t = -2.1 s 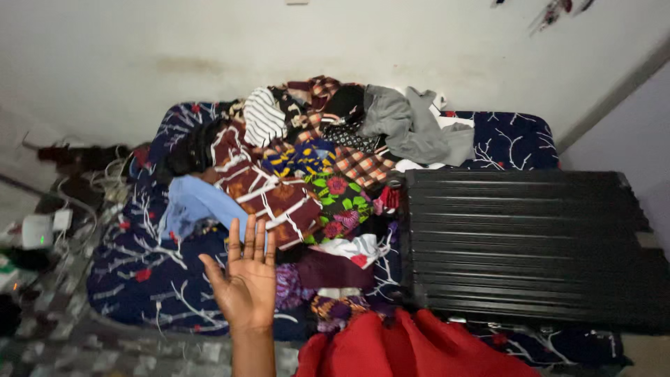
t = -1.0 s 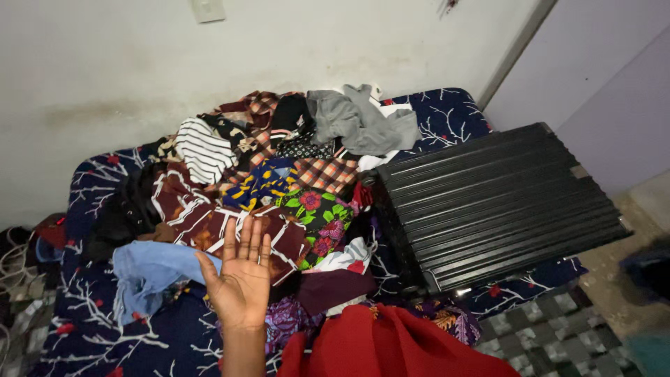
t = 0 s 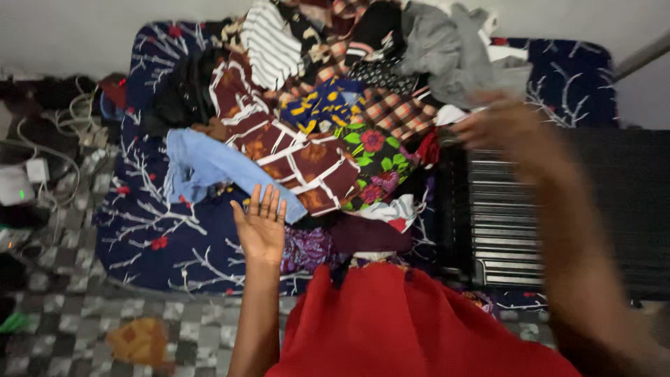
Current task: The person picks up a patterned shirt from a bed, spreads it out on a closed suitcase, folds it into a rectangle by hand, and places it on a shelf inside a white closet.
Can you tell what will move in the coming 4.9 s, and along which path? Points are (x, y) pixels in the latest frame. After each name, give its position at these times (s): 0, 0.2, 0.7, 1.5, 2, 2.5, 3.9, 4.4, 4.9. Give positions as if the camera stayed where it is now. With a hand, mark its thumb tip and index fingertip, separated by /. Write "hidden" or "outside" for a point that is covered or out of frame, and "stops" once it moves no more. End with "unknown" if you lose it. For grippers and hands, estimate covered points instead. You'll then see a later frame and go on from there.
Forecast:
maroon, orange and white patterned shirt: (281, 152) (281, 152) (283, 134) (268, 111) (335, 118) (359, 145) (245, 123) (252, 124) (233, 103)
left hand: (231, 201)/(261, 183) (230, 208)/(256, 192) (228, 216)/(251, 204) (313, 171)/(274, 154) (303, 136)/(303, 131) (279, 53)/(274, 50) unknown

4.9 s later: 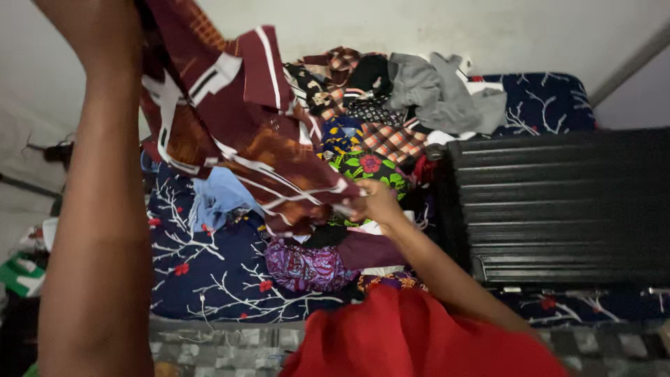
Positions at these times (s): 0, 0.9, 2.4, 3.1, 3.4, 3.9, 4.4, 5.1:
maroon, orange and white patterned shirt: (246, 131) (450, 137) (532, 168) (570, 156) (574, 163) (559, 188) (548, 162) outside
left hand: outside outside (577, 197)/(573, 211) (503, 158)/(508, 149) (440, 176)/(446, 173) (412, 224)/(421, 215) (413, 148)/(423, 147) outside
right hand: (347, 202)/(347, 189) (582, 218)/(595, 215) (646, 187)/(635, 186) outside outside outside outside outside

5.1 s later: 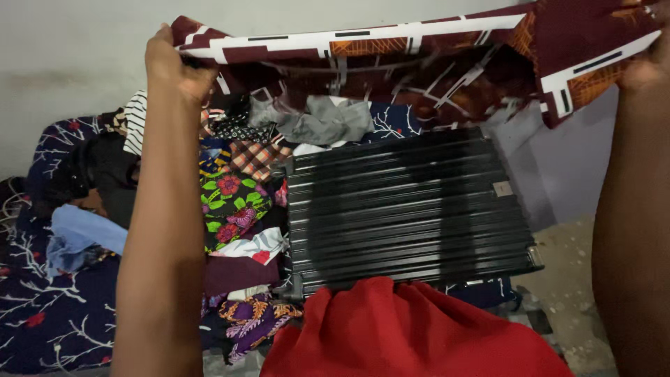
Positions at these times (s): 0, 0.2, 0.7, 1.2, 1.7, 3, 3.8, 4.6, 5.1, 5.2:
maroon, orange and white patterned shirt: (408, 63) (397, 70) (380, 85) (367, 78) (372, 93) (372, 228) (363, 207) (369, 214) (368, 202) (368, 202)
left hand: (164, 29)/(182, 25) (164, 11)/(178, 16) (194, 26)/(202, 17) (174, 9)/outside (154, 45)/(161, 29) (266, 288)/(272, 284) (261, 279)/(266, 270) (295, 295)/(293, 285) (280, 295)/(282, 280) (278, 288)/(281, 279)
right hand: (624, 12)/outside (622, 9)/outside outside outside (620, 22)/outside (514, 254)/(503, 251) (459, 255)/(454, 252) outside (329, 376)/(325, 363) outside/(327, 365)

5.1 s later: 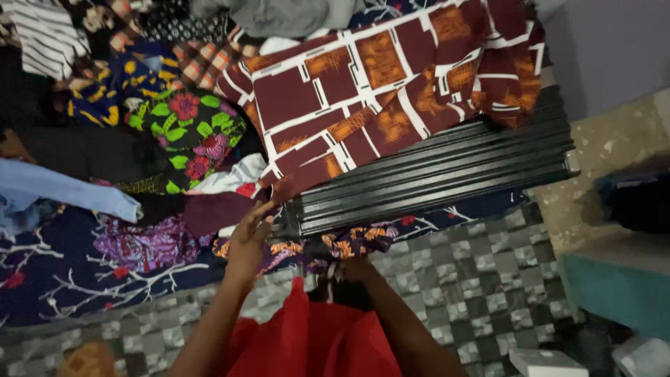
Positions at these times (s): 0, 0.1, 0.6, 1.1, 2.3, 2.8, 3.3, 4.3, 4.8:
maroon, orange and white patterned shirt: (372, 89) (372, 89) (372, 89) (372, 89) (372, 89) (372, 89) (372, 89) (383, 103) (382, 107)
left hand: (270, 223)/(270, 204) (267, 217)/(269, 203) (255, 157)/(292, 143) (252, 150)/(299, 137) (224, 153)/(265, 136) (223, 149)/(265, 133) (261, 144)/(297, 131) (332, 182)/(343, 176) (339, 182)/(344, 178)
right hand: (334, 274)/(329, 263) (336, 276)/(332, 264) (337, 295)/(335, 282) (344, 277)/(350, 266) (366, 279)/(357, 281) (362, 283)/(358, 281) (387, 229)/(384, 226) (533, 107)/(531, 103) (529, 110)/(533, 111)

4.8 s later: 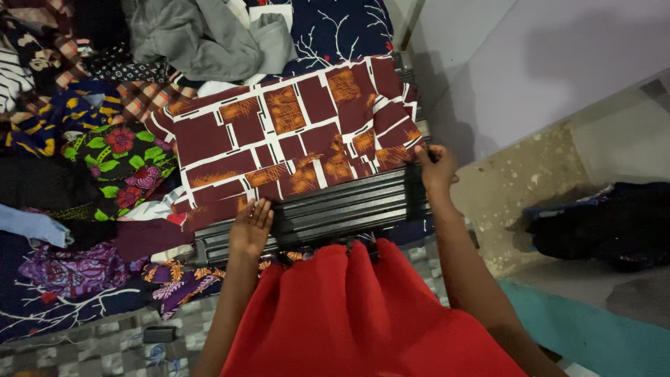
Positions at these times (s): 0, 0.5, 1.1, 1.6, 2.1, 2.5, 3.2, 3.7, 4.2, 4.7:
maroon, orange and white patterned shirt: (288, 138) (295, 135) (293, 134) (305, 143) (299, 143) (295, 143) (305, 136) (311, 141) (301, 146) (297, 149)
left hand: (245, 207)/(254, 202) (242, 204)/(251, 198) (239, 208)/(247, 201) (226, 229)/(232, 223) (201, 240)/(193, 239) (220, 231)/(227, 235) (205, 232)/(206, 232) (203, 232)/(192, 228) (230, 216)/(220, 206) (259, 212)/(256, 204)
right hand: (417, 148)/(423, 149) (444, 133)/(439, 132) (427, 153)/(431, 148) (465, 145)/(470, 142) (417, 146)/(450, 136) (301, 203)/(302, 183) (302, 213)/(305, 198) (379, 193)/(386, 185) (439, 171)/(446, 167) (435, 162)/(440, 168)

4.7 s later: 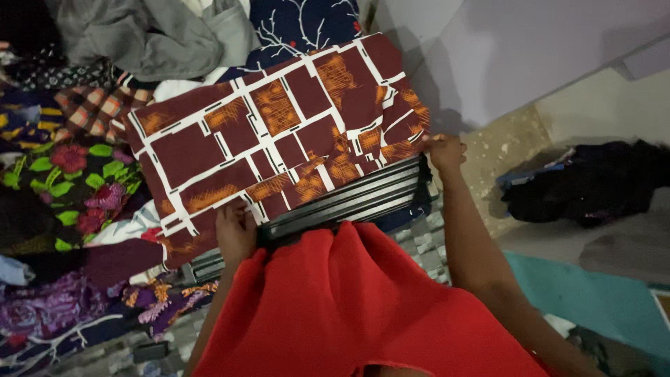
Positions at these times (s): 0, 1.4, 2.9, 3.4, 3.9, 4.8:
left hand: (249, 213)/(245, 205) (314, 175)/(326, 175) (280, 188)/(285, 182) (328, 177)/(327, 176) (316, 190)/(321, 192) (304, 174)/(303, 173)
right hand: (423, 139)/(428, 145) (374, 147)/(376, 147) (362, 164)/(364, 160) (343, 203)/(340, 206) (371, 163)/(382, 145) (409, 167)/(412, 162)

